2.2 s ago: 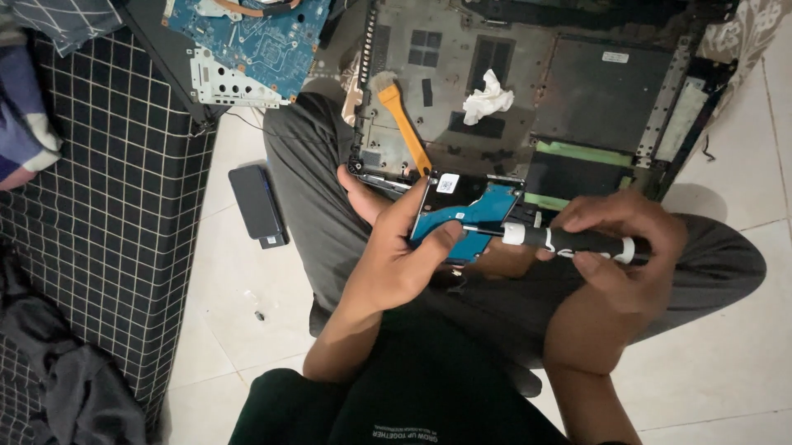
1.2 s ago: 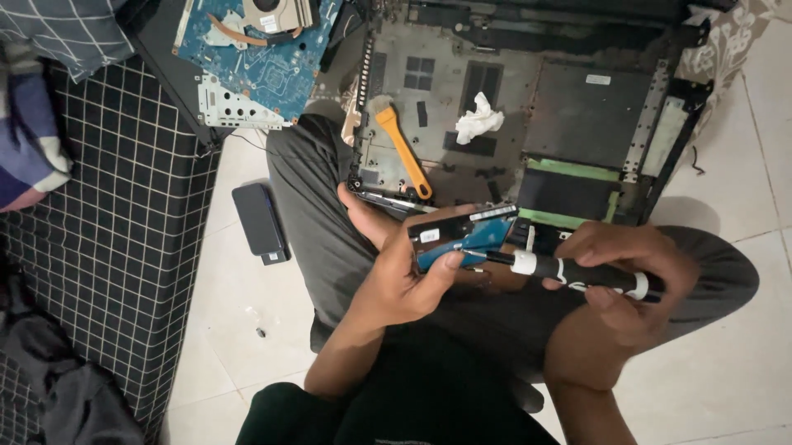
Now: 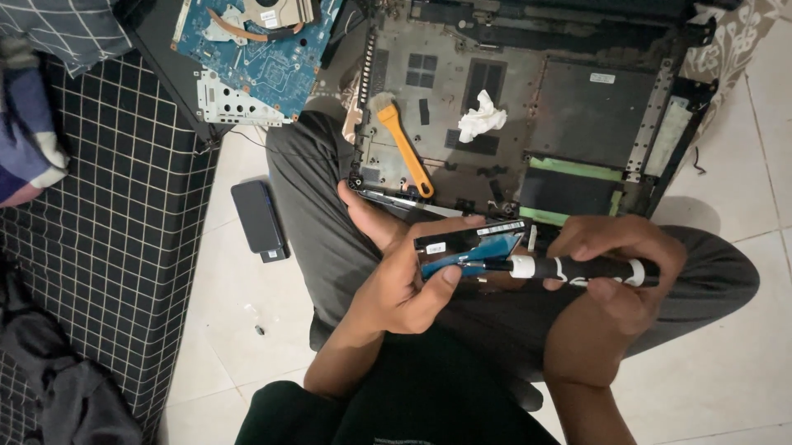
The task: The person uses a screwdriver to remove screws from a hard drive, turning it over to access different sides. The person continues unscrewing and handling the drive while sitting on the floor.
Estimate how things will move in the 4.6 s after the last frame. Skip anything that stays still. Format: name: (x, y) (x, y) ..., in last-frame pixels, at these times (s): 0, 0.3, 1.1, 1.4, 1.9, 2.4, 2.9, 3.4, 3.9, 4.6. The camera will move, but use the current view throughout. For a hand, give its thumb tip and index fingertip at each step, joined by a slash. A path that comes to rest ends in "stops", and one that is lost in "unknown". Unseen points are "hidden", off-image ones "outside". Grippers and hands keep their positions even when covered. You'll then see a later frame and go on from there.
hard drive with blue circuit board: (469, 247) (473, 250) (474, 257) (474, 260) (477, 264) (481, 265) (476, 262) (460, 242) (460, 250) (465, 247)
black and white screwdriver: (563, 268) (564, 268) (567, 272) (572, 277) (576, 283) (574, 281) (572, 281) (571, 292) stops
left hand: (457, 271)/(469, 222) (458, 275)/(471, 227) (462, 273)/(472, 235) (464, 279)/(474, 238) (466, 280)/(475, 242) (468, 280)/(482, 241) (466, 274)/(487, 243) (457, 262)/(459, 222) stops
right hand: (588, 276)/(573, 250) (590, 274)/(577, 249) (597, 274)/(576, 262) (607, 283)/(593, 259) (608, 291)/(594, 266) (604, 285)/(592, 264) (600, 284)/(591, 264) (603, 319)/(591, 280) (597, 311)/(598, 284) (595, 316)/(596, 284)

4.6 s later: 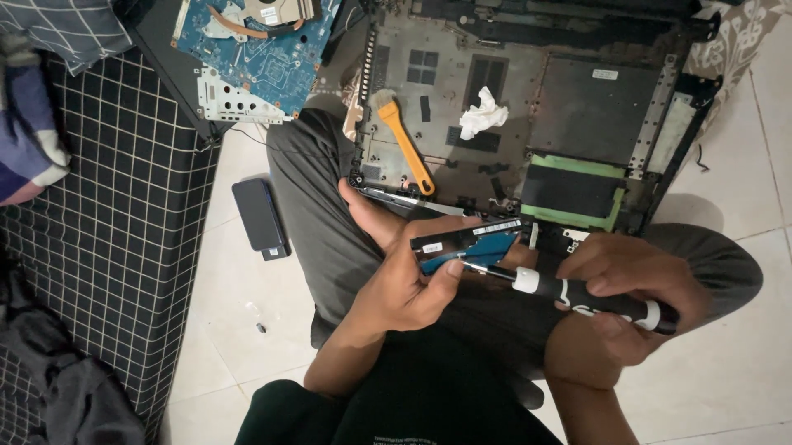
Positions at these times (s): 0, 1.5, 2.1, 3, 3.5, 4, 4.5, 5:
hard drive with blue circuit board: (465, 245) (435, 217) (434, 213) (410, 197) (402, 188) (389, 172) (394, 160) (402, 155)
black and white screwdriver: (568, 292) (526, 288) (524, 287) (487, 255) (479, 241) (464, 228) (460, 215) (464, 212)
left hand: (459, 265)/(464, 222) (433, 239)/(426, 197) (436, 240)/(423, 196) (420, 222)/(401, 184) (407, 204)/(399, 167) (393, 197)/(383, 160) (394, 191)/(391, 154) (400, 185)/(402, 141)
right hand: (596, 314)/(597, 283) (565, 295)/(553, 291) (539, 298)/(548, 285) (481, 275)/(499, 248) (482, 260)/(502, 230) (471, 245)/(486, 216) (466, 243)/(487, 199) (452, 247)/(506, 200)

